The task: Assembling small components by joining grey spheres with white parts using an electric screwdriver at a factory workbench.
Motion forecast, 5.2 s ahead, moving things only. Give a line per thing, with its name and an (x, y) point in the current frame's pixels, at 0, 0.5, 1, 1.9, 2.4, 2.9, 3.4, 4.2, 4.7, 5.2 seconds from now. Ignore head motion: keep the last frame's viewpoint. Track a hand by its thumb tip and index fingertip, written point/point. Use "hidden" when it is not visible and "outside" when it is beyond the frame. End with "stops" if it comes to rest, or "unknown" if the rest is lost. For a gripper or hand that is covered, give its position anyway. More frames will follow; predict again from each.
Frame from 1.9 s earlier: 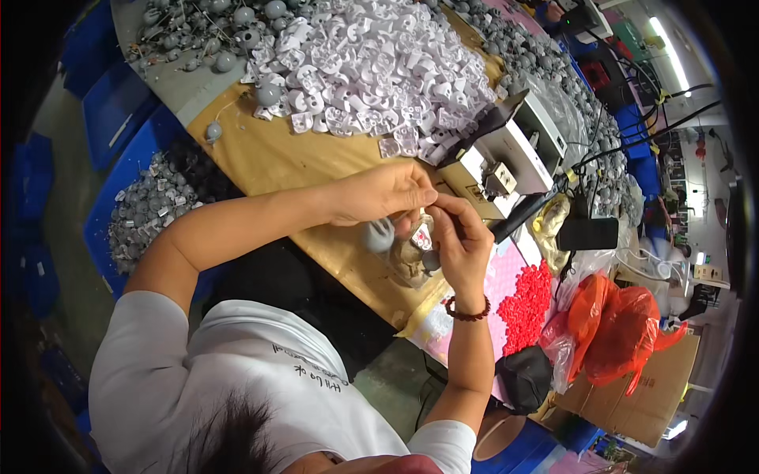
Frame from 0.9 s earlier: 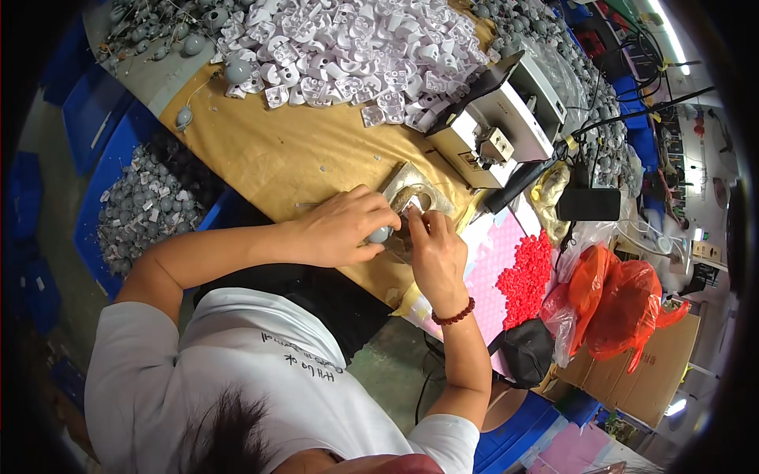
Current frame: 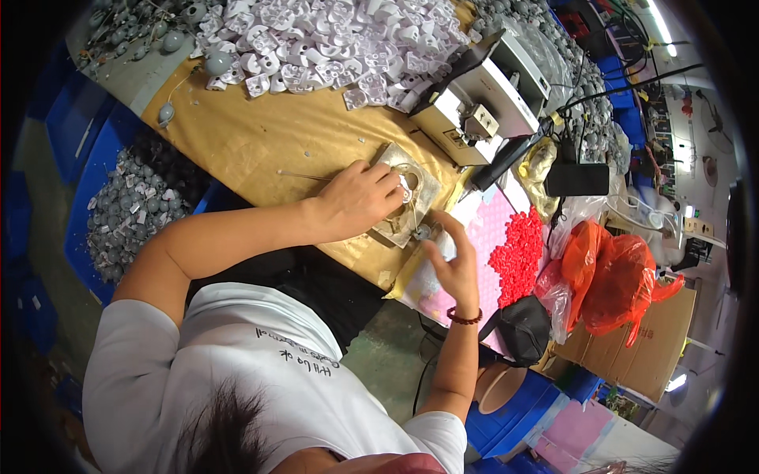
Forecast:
black electric screwdriver: (504, 161) (504, 161) (504, 161) (509, 161) (601, 196) (554, 105) (526, 178) (495, 190) (527, 179) (491, 160)
wired grey sphere piece: (422, 232) (450, 222) (437, 194) (408, 197) (407, 197) (406, 196) hidden hidden (409, 188) (411, 192)
left hand: (379, 205)/(395, 192) (379, 205)/(395, 193) (379, 207)/(391, 196) (396, 197)/(405, 184) (394, 199)/(406, 184) (396, 195)/(406, 181) (397, 197)/(406, 183) (394, 193)/(409, 175) (394, 200)/(407, 181) (391, 201)/(406, 184)
right hand: (431, 239)/(438, 217) (454, 209)/(448, 203) (432, 204)/(434, 192) (503, 157)/(522, 159) (569, 161)/(617, 169) (514, 94)/(530, 98) (459, 158)/(530, 142) (426, 173)/(455, 162) (503, 176)/(522, 175) (429, 173)/(429, 174)

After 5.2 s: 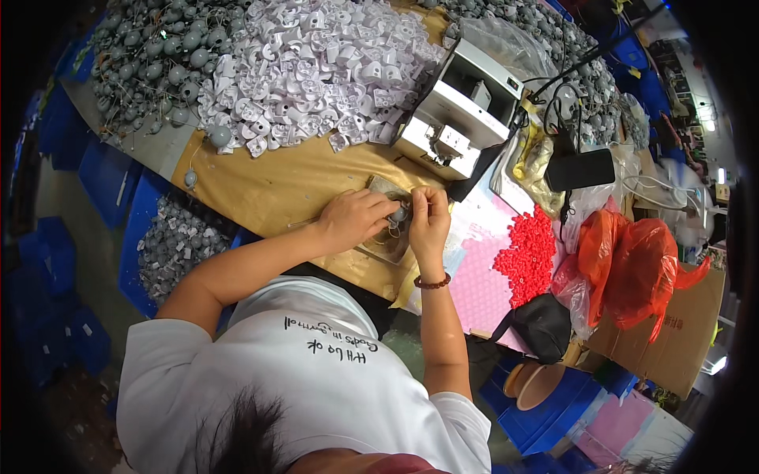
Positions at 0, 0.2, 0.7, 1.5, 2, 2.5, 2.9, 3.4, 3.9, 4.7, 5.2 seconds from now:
wired grey sphere piece: (400, 214) (397, 217) (335, 241) hidden hidden hidden hidden hidden hidden hidden hidden
wired grey sphere piece: (219, 135) (219, 135) (219, 135) (219, 135) (219, 135) (219, 135) (217, 137) (175, 126) (165, 85) (226, 67) (369, 224)
white plastic part: hidden hidden hidden (341, 141) (392, 220) (387, 213) stops
left hand: (384, 225)/(393, 209) (386, 224)/(395, 208) (320, 248)/(331, 233) (337, 153)/(337, 144) (381, 227)/(392, 214) (312, 197)/(315, 171) (227, 143)/(216, 122) (179, 129)/(177, 111) (182, 89)/(172, 67) (235, 96)/(229, 51) (378, 249)/(378, 212)
right hand: (413, 195)/(415, 195) (408, 204)/(412, 202) (425, 210)/(418, 210) (512, 242)/(514, 233) (509, 233)/(508, 224) (394, 222)/(398, 219) (395, 226)/(395, 217) (395, 225)/(394, 216) (393, 225)/(396, 217) (391, 226)/(392, 217) (402, 251)/(401, 223)

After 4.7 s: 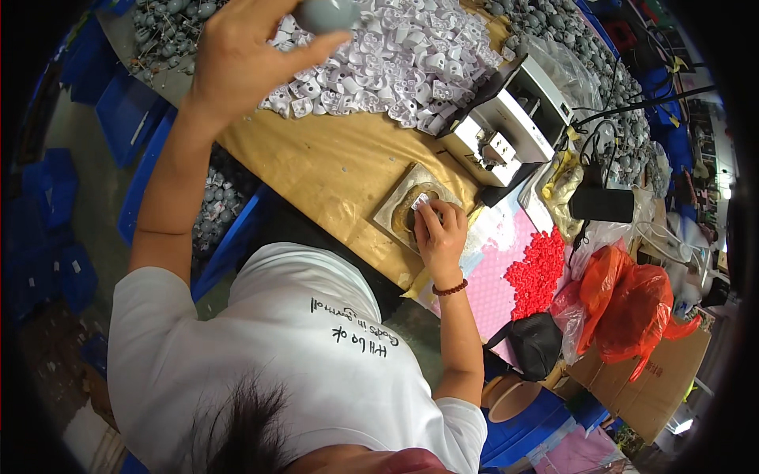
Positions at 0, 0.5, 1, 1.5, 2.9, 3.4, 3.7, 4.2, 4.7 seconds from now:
black electric screwdriver: (512, 182) (512, 182) (512, 182) (512, 182) (512, 182) (512, 182) (513, 184) (585, 163) (532, 205)
wired grey sphere piece: (326, 12) (411, 210) (386, 216) hidden (432, 200) (427, 210) stops
left hand: (320, 45)/outside (416, 237)/(425, 201) (393, 231)/(395, 206) (395, 222)/(414, 200) (399, 218)/(415, 208) (416, 209)/(425, 200) stops
right hand: (421, 216)/(425, 208) (433, 244)/(437, 215) (425, 212)/(425, 205) (422, 232)/(421, 206) (429, 208)/(444, 192) (496, 192)/(514, 185) (529, 162)/(532, 163) (565, 132)/(595, 128) (501, 179)/(539, 159)

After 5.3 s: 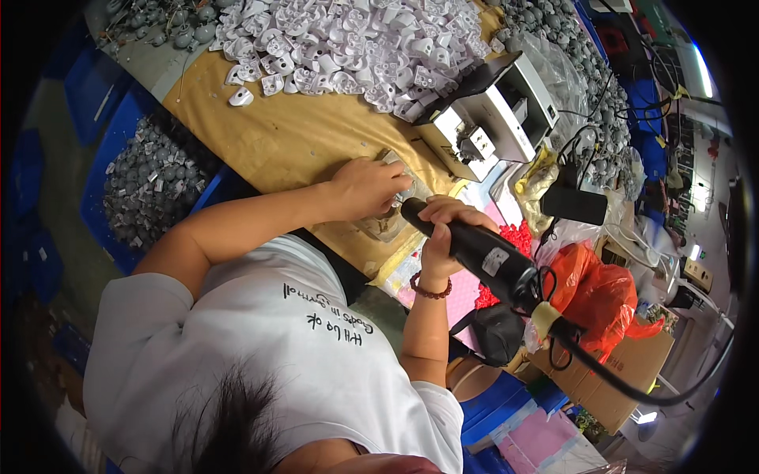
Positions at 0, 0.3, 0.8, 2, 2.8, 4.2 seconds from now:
black electric screwdriver: (477, 251) (469, 258) (515, 205) (488, 182) stops
wired grey sphere piece: (400, 194) (401, 192) (403, 189) (239, 191) hidden hidden
white plastic part: (241, 97) (241, 97) (241, 97) (241, 97) (347, 155) (392, 191)
left hand: (388, 201)/(400, 190) (386, 203)/(400, 191) (389, 200)/(401, 183) (237, 191)/(255, 174) (341, 162)/(340, 150) (384, 199)/(405, 177)
right hand: (434, 222)/(469, 215) (419, 224)/(453, 217) (504, 189)/(507, 182) (367, 186)/(367, 183) (495, 257)/(497, 253) (395, 202)/(400, 198)

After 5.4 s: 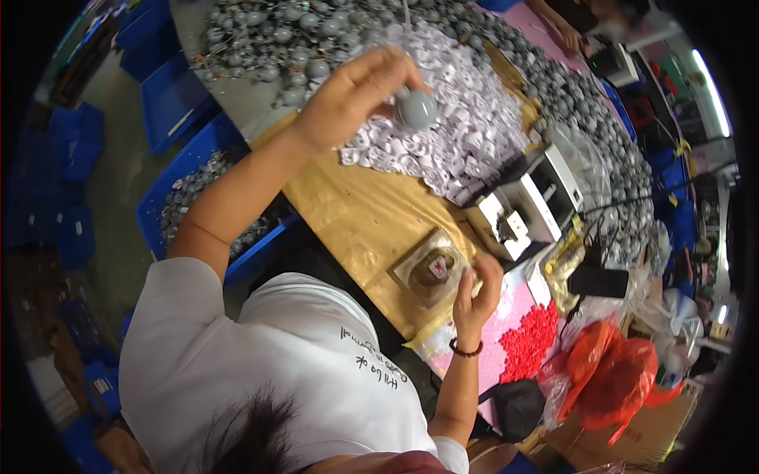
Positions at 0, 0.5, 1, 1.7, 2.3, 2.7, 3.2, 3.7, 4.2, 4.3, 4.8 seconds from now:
black electric screwdriver: (528, 252) (528, 252) (528, 252) (528, 252) (528, 252) (528, 252) (528, 252) (528, 252) (516, 261) (518, 262) (586, 253)
wired grey sphere piece: (416, 109) (433, 262) (413, 272) (472, 293) (457, 294) (476, 288) (479, 277) (447, 263) (442, 273) (443, 273) hidden
left hand: (395, 77)/(410, 86) (435, 278)/(449, 246) (408, 285)/(426, 266) (421, 272)/(435, 266) (419, 271)/(435, 266) (418, 270)/(437, 267) (421, 271)/(433, 268) (416, 274)/(433, 269) (431, 269)/(447, 262) stops
right hand: (466, 271)/(480, 258) (454, 286)/(459, 270) (439, 286)/(440, 276) (433, 289)/(437, 270) (455, 307)/(462, 295) (471, 287)/(478, 282) (475, 278)/(482, 267) (440, 267)/(455, 267) (532, 245)/(538, 245) (532, 244)/(536, 244) (572, 225)/(597, 223)

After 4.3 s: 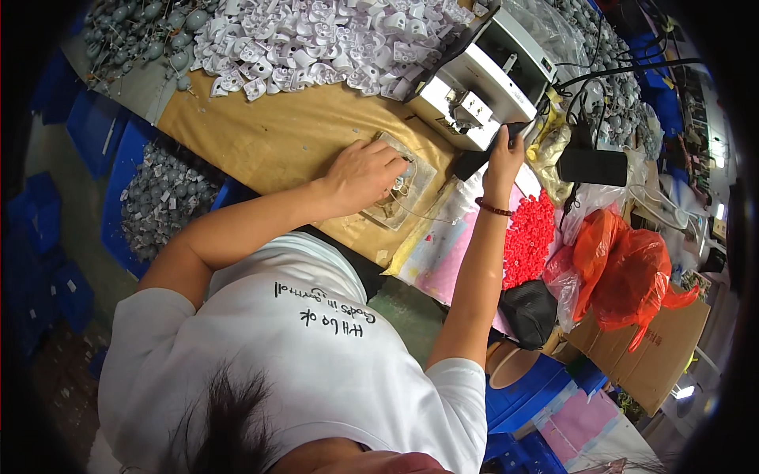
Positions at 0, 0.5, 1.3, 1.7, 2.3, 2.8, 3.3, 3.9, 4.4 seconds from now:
black electric screwdriver: (489, 152) (577, 133) (498, 184) (490, 196) (471, 224) (478, 209) (508, 144) (493, 142) (493, 142)
left hand: (385, 183)/(401, 171) (387, 185)/(398, 171) (389, 185)/(398, 172) (389, 184)/(397, 170) (389, 188)/(397, 172) (389, 187)/(399, 170) (385, 184)/(399, 168) (379, 190)/(390, 174) (197, 161)/(205, 143)
right hand: (503, 127)/(508, 127) (547, 96)/(582, 92) (445, 161)/(502, 134) (444, 167)/(498, 140) (411, 193)/(448, 183) (429, 180)/(462, 173) (482, 172)/(490, 162) (440, 153)/(435, 151) (418, 177)/(412, 173)

